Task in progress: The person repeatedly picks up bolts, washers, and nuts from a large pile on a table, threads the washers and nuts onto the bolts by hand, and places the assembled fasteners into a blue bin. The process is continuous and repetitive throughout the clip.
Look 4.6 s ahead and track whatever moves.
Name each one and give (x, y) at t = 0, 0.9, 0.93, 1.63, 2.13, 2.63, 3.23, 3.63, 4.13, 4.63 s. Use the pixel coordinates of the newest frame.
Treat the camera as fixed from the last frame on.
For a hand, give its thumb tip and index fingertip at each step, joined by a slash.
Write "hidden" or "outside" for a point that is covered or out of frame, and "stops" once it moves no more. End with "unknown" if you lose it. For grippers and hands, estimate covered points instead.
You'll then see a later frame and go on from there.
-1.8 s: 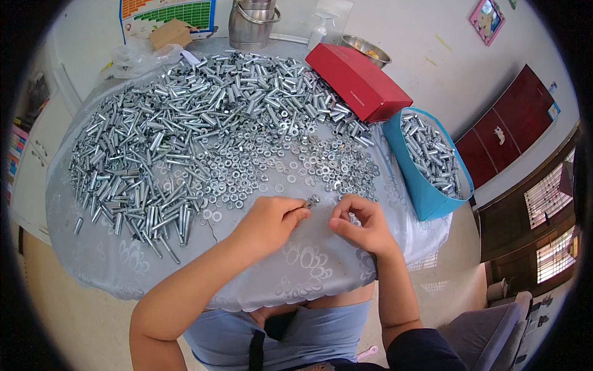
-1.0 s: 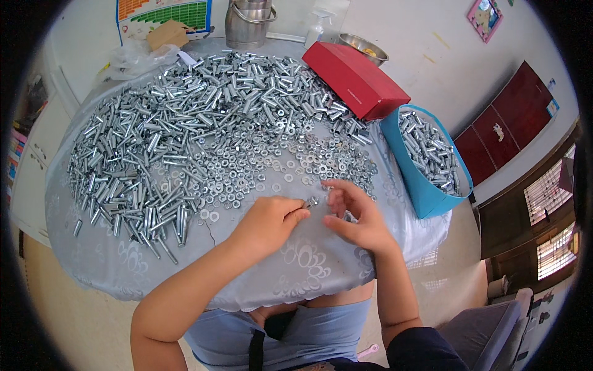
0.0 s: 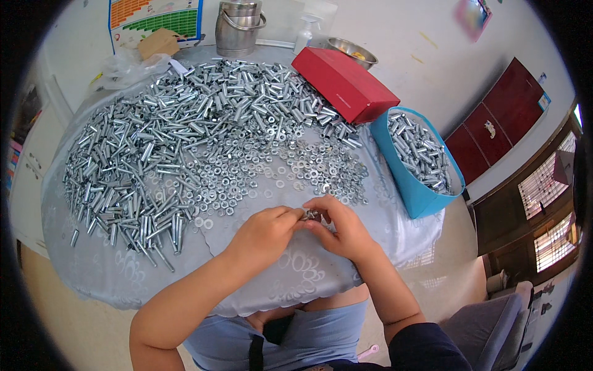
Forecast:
left hand: (301, 228)/(300, 217) (302, 227)/(298, 214) (301, 224)/(296, 211) (293, 217)/(287, 214) (253, 187)/(245, 186) (147, 226)/(150, 220) (115, 239)/(104, 232) (114, 239)/(106, 225) (154, 255)/(151, 264) (164, 263)/(157, 274)
right hand: (307, 224)/(309, 207) (312, 213)/(320, 207) (316, 210)/(323, 204) (348, 163)/(343, 168) (300, 154)/(301, 151) (276, 199)/(277, 194) (272, 211)/(276, 208) (271, 213)/(275, 209) (270, 217)/(274, 213) (269, 218)/(271, 214)

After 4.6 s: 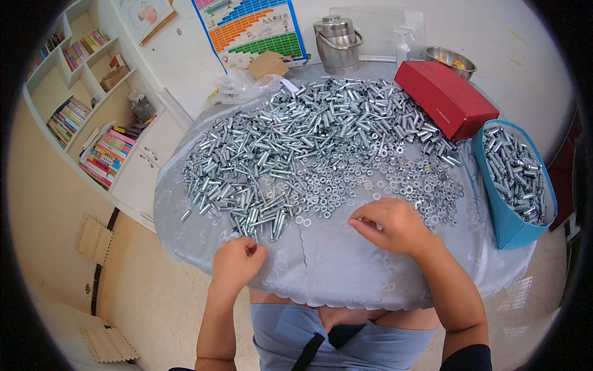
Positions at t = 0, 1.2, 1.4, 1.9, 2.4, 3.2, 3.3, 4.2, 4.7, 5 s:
metal anchor sleeve: hidden (345, 217) (357, 204) (366, 212) (364, 204) (368, 197) (368, 202) (373, 203) (350, 188) (355, 190)
threaded steel bolt: hidden (383, 196) (374, 199) (378, 198) (390, 188) (384, 188) (382, 187) (376, 201) (355, 196) (360, 195)
left hand: (261, 247)/(252, 254) (348, 203)/(366, 202) (350, 195)/(364, 188) (362, 202)/(374, 195) (358, 196)/(364, 188) (357, 197)/(362, 191) (364, 204)/(367, 197) (368, 207)/(372, 195) (344, 185)/(352, 174) (347, 185)/(353, 176)
right hand: (356, 224)/(360, 221) (394, 180)/(392, 178) (386, 190)/(384, 185) (384, 187)/(382, 181) (402, 175)/(399, 171) (397, 179)/(396, 172) (397, 178)/(395, 170) (382, 189)/(375, 185) (376, 204)/(377, 196) (370, 211)/(372, 202)

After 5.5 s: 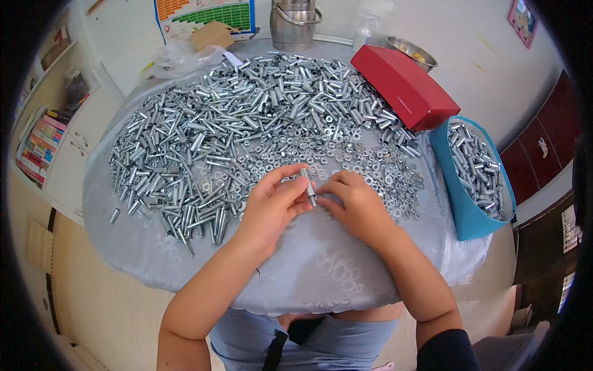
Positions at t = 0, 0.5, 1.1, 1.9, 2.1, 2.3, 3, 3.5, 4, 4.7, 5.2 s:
metal anchor sleeve: (308, 185) (309, 191) (334, 214) (339, 216) (343, 219) (342, 220) (343, 218) (341, 215) (347, 219) (329, 211) (332, 214)
threaded steel bolt: (309, 189) (310, 196) (334, 220) (342, 220) (345, 222) (344, 222) (346, 220) (345, 216) (351, 220) (335, 210) (338, 213)
flat steel washer: hidden hidden (395, 221) (357, 240) (355, 234) (350, 231) (350, 221) (348, 216) (357, 221) (341, 208) (344, 212)
left hand: (302, 179)/(307, 168) (305, 184)/(309, 175) (331, 208)/(335, 199) (335, 208)/(335, 206) (337, 209)/(336, 207) (337, 209)/(336, 206) (336, 207)/(338, 210) (331, 204)/(331, 209) (335, 200)/(335, 221) (316, 185)/(308, 230) (322, 187)/(309, 231)
right hand: (325, 203)/(325, 193) (366, 185)/(368, 173) (401, 217)/(398, 205) (364, 240)/(367, 233) (358, 236)/(361, 229) (354, 236)/(356, 227) (355, 232)/(357, 220) (358, 229)/(360, 219) (358, 229)/(365, 219) (395, 211)/(394, 201) (389, 214)/(390, 207)

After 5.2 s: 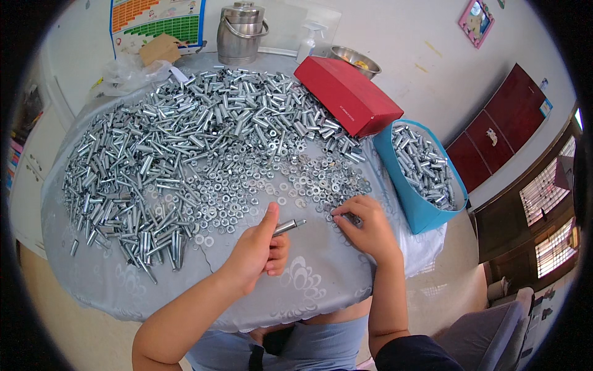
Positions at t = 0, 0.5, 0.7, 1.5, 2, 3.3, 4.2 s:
metal anchor sleeve: (285, 226) (298, 234) (300, 234) (296, 233) (294, 233) (308, 245) (308, 247)
threaded steel bolt: (291, 225) (302, 232) (303, 233) (301, 232) (300, 232) (311, 245) (311, 247)
flat steel washer: (296, 224) (307, 231) (309, 232) (306, 232) (304, 231) (315, 245) (316, 247)
small spring washer: (332, 217) (320, 226) (315, 229) (307, 231) (306, 231) hidden hidden
small hex nut: hidden hidden hidden hidden (327, 212) (320, 245) (320, 247)
left hand: (273, 202)/(265, 245) (287, 207)/(277, 251) (291, 209)/(279, 251) (287, 207)/(273, 250) (287, 209)/(273, 250) (304, 229)/(291, 262) (306, 230)/(290, 262)
right hand: (341, 220)/(340, 213) (324, 228)/(324, 221) (320, 232)/(318, 224) (338, 218)/(337, 203) (333, 220)/(331, 207) (316, 247)/(319, 248) (313, 254)/(315, 246)

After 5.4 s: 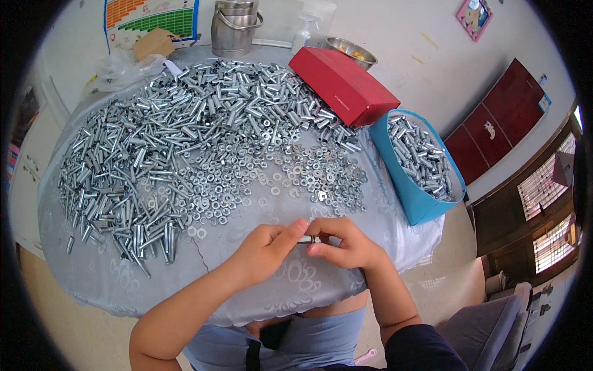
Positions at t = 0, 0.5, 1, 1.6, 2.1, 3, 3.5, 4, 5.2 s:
left hand: (302, 222)/(289, 259) (301, 221)/(287, 258) (301, 221)/(288, 254) (297, 224)/(280, 246) (301, 228)/(285, 242) (222, 265)/(196, 239) (177, 259)/(149, 223) (154, 278)/(121, 248) (237, 269)/(230, 259)
right hand: (308, 247)/(312, 246) (310, 247)/(307, 243) (307, 242)/(314, 244) (381, 182)/(365, 208) (367, 171)/(364, 182) (250, 201)/(254, 198) (238, 227)/(243, 223) (240, 228)/(243, 225) (241, 264)/(223, 251)

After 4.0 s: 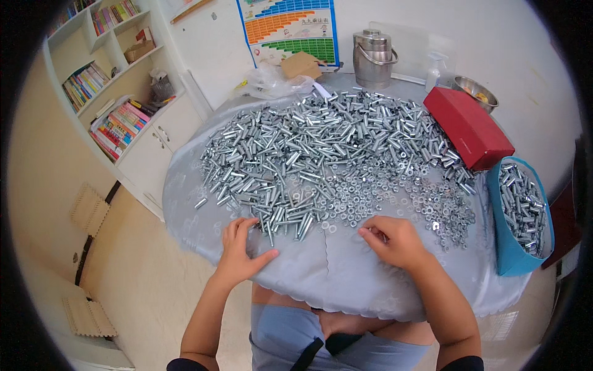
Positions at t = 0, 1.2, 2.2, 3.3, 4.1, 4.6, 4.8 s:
threaded steel bolt: hidden hidden (365, 235) (364, 236) (393, 198) (396, 205) (400, 210)
metal anchor sleeve: hidden hidden hidden (276, 187) (382, 205) (386, 210) (392, 219)
left hand: (273, 251)/(256, 219) (350, 262)/(349, 251) (286, 192)/(271, 192) (280, 193)/(272, 182) (373, 195)/(376, 195) (380, 207)/(382, 201) (384, 213)/(387, 206)
right hand: (364, 232)/(366, 231) (354, 260)/(345, 244) (362, 239)/(358, 232) (362, 239)/(358, 231) (404, 198)/(403, 189) (404, 198)/(400, 189) (408, 195)/(399, 188)

